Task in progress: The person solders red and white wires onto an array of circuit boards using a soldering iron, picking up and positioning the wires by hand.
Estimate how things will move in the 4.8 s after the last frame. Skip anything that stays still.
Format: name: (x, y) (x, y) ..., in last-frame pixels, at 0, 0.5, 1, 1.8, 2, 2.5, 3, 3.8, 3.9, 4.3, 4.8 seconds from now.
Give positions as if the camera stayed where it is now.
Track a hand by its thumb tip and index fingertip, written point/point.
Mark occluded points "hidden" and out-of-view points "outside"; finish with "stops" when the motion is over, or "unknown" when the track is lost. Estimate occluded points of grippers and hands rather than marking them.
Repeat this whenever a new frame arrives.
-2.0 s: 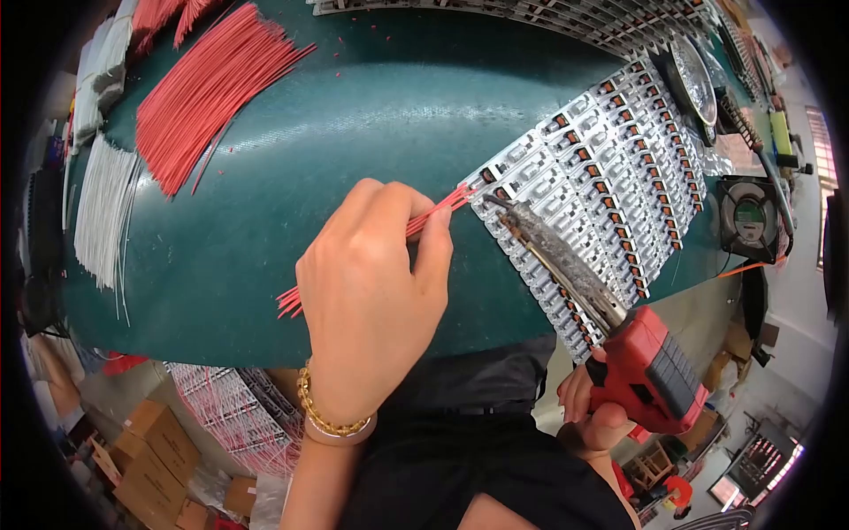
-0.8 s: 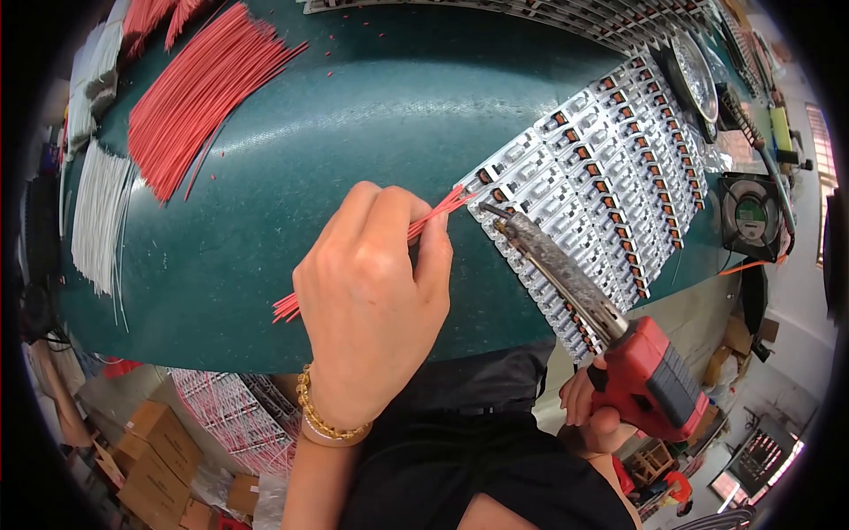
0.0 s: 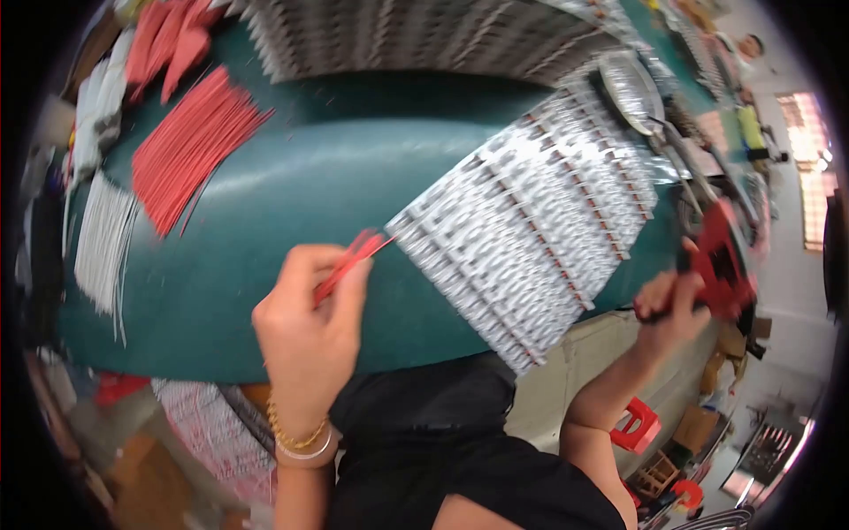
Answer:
red soldering gun: (714, 242) (583, 368) (583, 370) (579, 378) (574, 376) (581, 379) (598, 384) (575, 387) (575, 392) (581, 388) (598, 387)
small bunch of red wires: (325, 288) (353, 290) (353, 290) (367, 298) (362, 300) (360, 301) (361, 324) (381, 308) stops
left hand: (354, 258)/(344, 263) (389, 266)/(377, 268) (387, 269)/(375, 272) (403, 280)/(394, 279) (398, 278)/(390, 278) (396, 280)/(387, 279) (397, 294)/(385, 287) (412, 287)/(406, 286) (414, 288)/(408, 287) (418, 282)/(410, 283) (412, 300)/(402, 298)
right hand: (693, 271)/(685, 240) (584, 451)/(550, 357) (570, 430)/(556, 400) (550, 427)/(552, 417) (556, 446)/(546, 424) (575, 457)/(550, 370) (590, 450)/(561, 370) (566, 443)/(543, 433) (558, 452)/(542, 435) (574, 462)/(546, 381) (594, 449)/(566, 375)

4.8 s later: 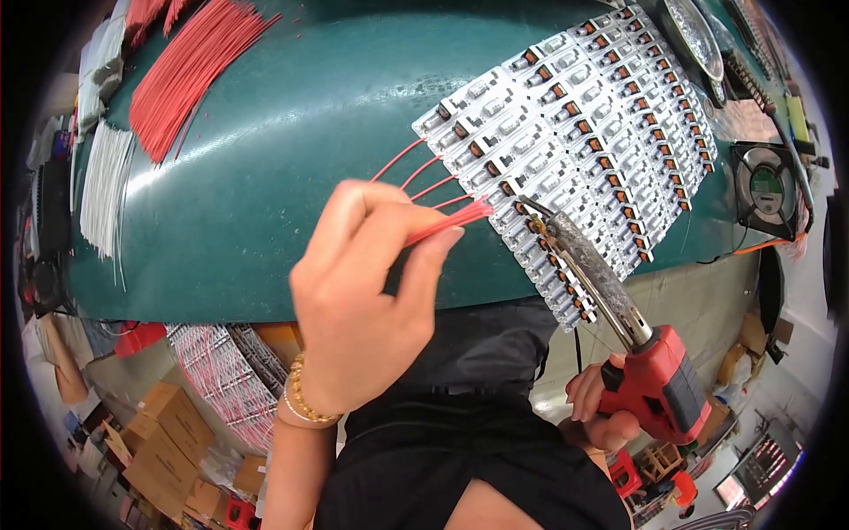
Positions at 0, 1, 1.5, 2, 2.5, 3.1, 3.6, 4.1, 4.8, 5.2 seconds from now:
red soldering gun: (646, 359) (627, 369) (635, 370) (635, 358) (626, 355) (624, 361) (642, 360) (636, 381) (627, 385) (645, 388)
small bunch of red wires: (394, 245) (398, 254) (398, 256) (370, 224) (389, 231) (388, 230) (368, 228) (413, 274) (410, 278) (417, 280)
left hand: (433, 228)/(421, 224) (440, 236)/(429, 233) (437, 237)/(426, 236) (415, 198)/(408, 196) (436, 214)/(426, 208) (434, 209)/(422, 205) (406, 205)/(396, 210) (466, 246)/(451, 251) (461, 254)/(447, 260) (467, 270)/(457, 284)
right hand: (632, 436)/(610, 339) (605, 439)/(578, 417) (614, 443)/(586, 408) (622, 453)/(596, 333) (618, 442)/(584, 331) (596, 433)/(573, 406) (619, 442)/(597, 334) (606, 465)/(600, 363) (589, 447)/(578, 419) (612, 475)/(605, 374)

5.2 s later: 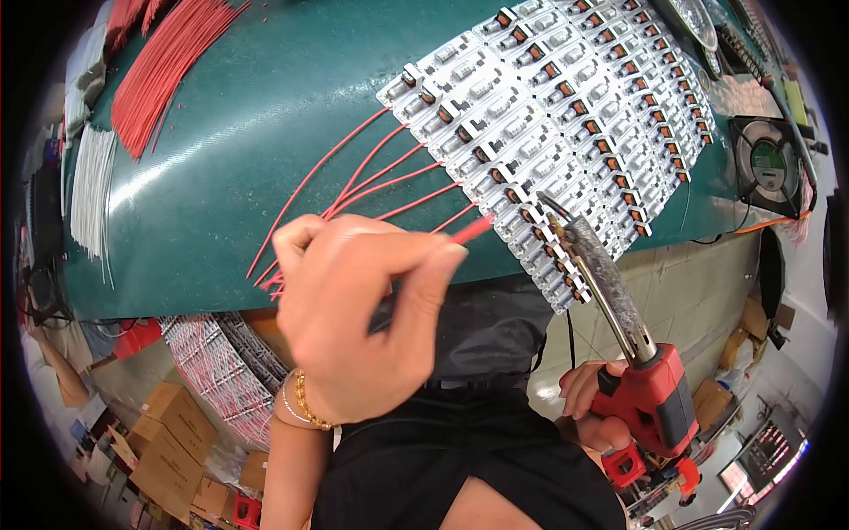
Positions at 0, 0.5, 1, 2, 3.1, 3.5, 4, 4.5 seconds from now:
red soldering gun: (646, 375) (607, 383) (623, 386) (618, 383) (640, 388) (642, 389) (618, 398) (621, 399)
small bunch of red wires: (386, 258) (394, 265) (395, 267) (407, 283) (406, 278) (399, 279) (436, 306) (437, 303)
left hand: (442, 247)/(428, 262) (451, 242)/(446, 253) (462, 238)/(447, 256) (467, 261)/(459, 276) (472, 277)/(477, 264) (461, 263)/(459, 256) (478, 276)/(473, 282) (481, 270)/(478, 274)
right hand: (612, 470)/(603, 360) (568, 447)/(571, 397) (574, 432)/(571, 409) (588, 454)/(571, 403) (616, 454)/(604, 360) (617, 456)/(603, 363) (599, 462)/(574, 419) (602, 458)/(573, 420)

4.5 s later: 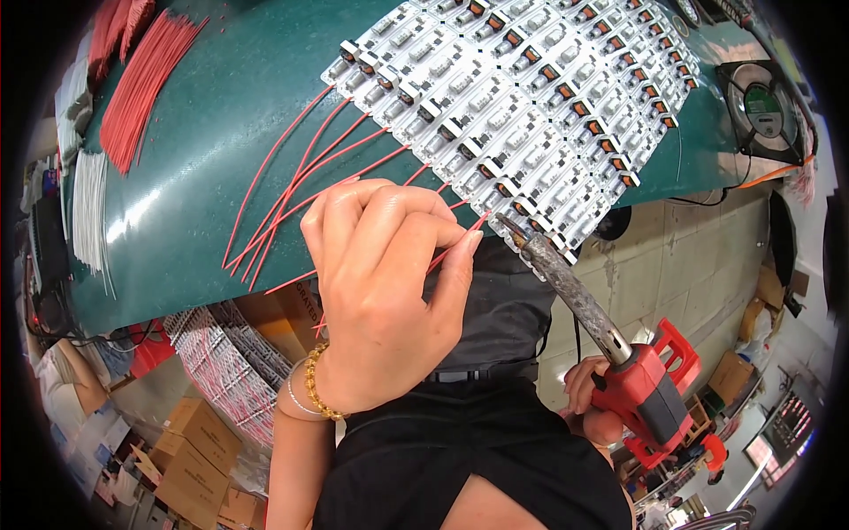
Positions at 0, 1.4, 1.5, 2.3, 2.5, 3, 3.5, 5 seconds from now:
red soldering gun: (630, 375) (635, 374) (629, 373) (638, 376) (636, 377) (628, 384) (643, 384) (659, 315)
small bunch of red wires: (410, 276) (414, 279) (414, 279) (416, 281) (416, 281) (422, 293) (421, 286) hidden
left hand: (455, 238)/(448, 241) (465, 252)/(461, 258) (468, 252)/(461, 264) unknown
right hand: (611, 441)/(581, 401) (613, 440)/(588, 403) (606, 439)/(585, 400) (618, 445)/(589, 402) (616, 450)/(589, 401) (612, 448)/(589, 402) (626, 449)/(595, 403) (652, 389)/(628, 305)

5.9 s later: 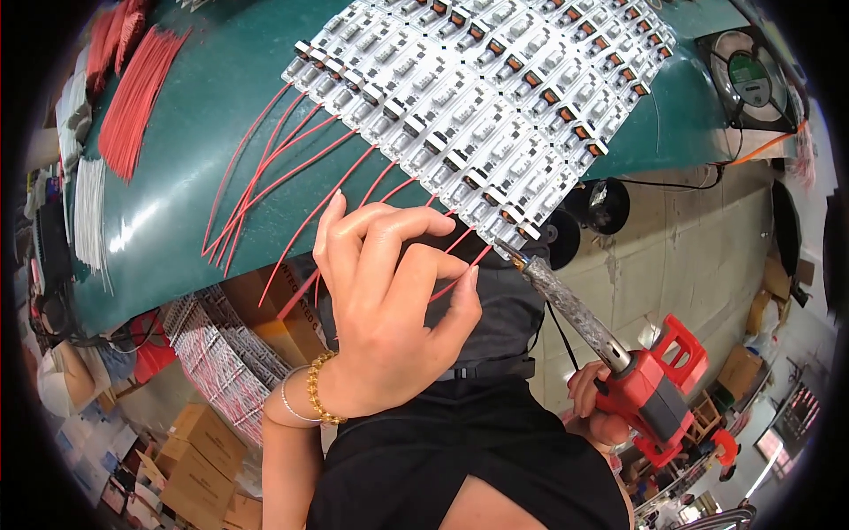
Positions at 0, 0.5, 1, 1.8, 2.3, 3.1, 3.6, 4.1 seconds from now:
red soldering gun: (631, 379) (632, 380) (632, 380) (625, 381) (629, 381) (651, 378) (643, 383) (654, 389)
single red wire: (427, 302) (426, 295) (430, 299) (437, 306) (440, 307) (445, 310) (440, 311) (441, 316)
right hand: (617, 441)/(583, 404) (615, 435)/(583, 404) (617, 445)/(586, 401) (605, 412)/(595, 388) (615, 413)/(587, 393) (637, 434)/(601, 394) (626, 426)/(607, 388) (636, 445)/(606, 405)

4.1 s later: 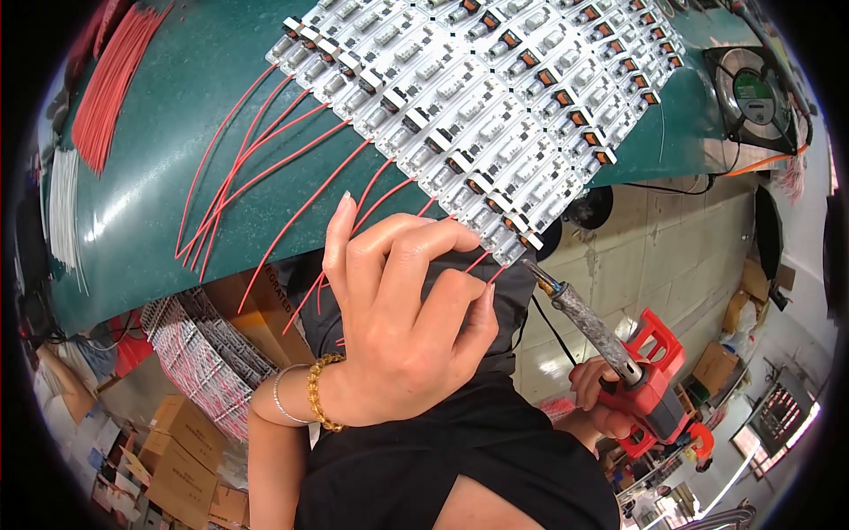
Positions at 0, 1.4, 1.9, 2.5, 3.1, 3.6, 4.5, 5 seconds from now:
red soldering gun: (642, 390) (671, 109) (697, 141) (704, 154) (713, 127) hidden (714, 216) (582, 185)
small bunch of white wires: hidden (63, 191) (33, 213) (51, 192) (40, 237) (61, 277) (197, 149) (215, 145)
left hand: (468, 293)/(463, 295) (66, 185)/(67, 181) (47, 203)/(44, 198) (56, 176)/(60, 179) (32, 230)/(42, 208) (40, 263)/(43, 233) (234, 105)/(219, 113) (252, 104)/(234, 108)
right hand: (625, 444)/(593, 403) (668, 209)/(693, 157) (684, 248)/(670, 217) (690, 243)/(669, 194) (700, 224)/(696, 131) (791, 159)/(775, 112) (692, 418)/(665, 198) (584, 384)/(510, 219)

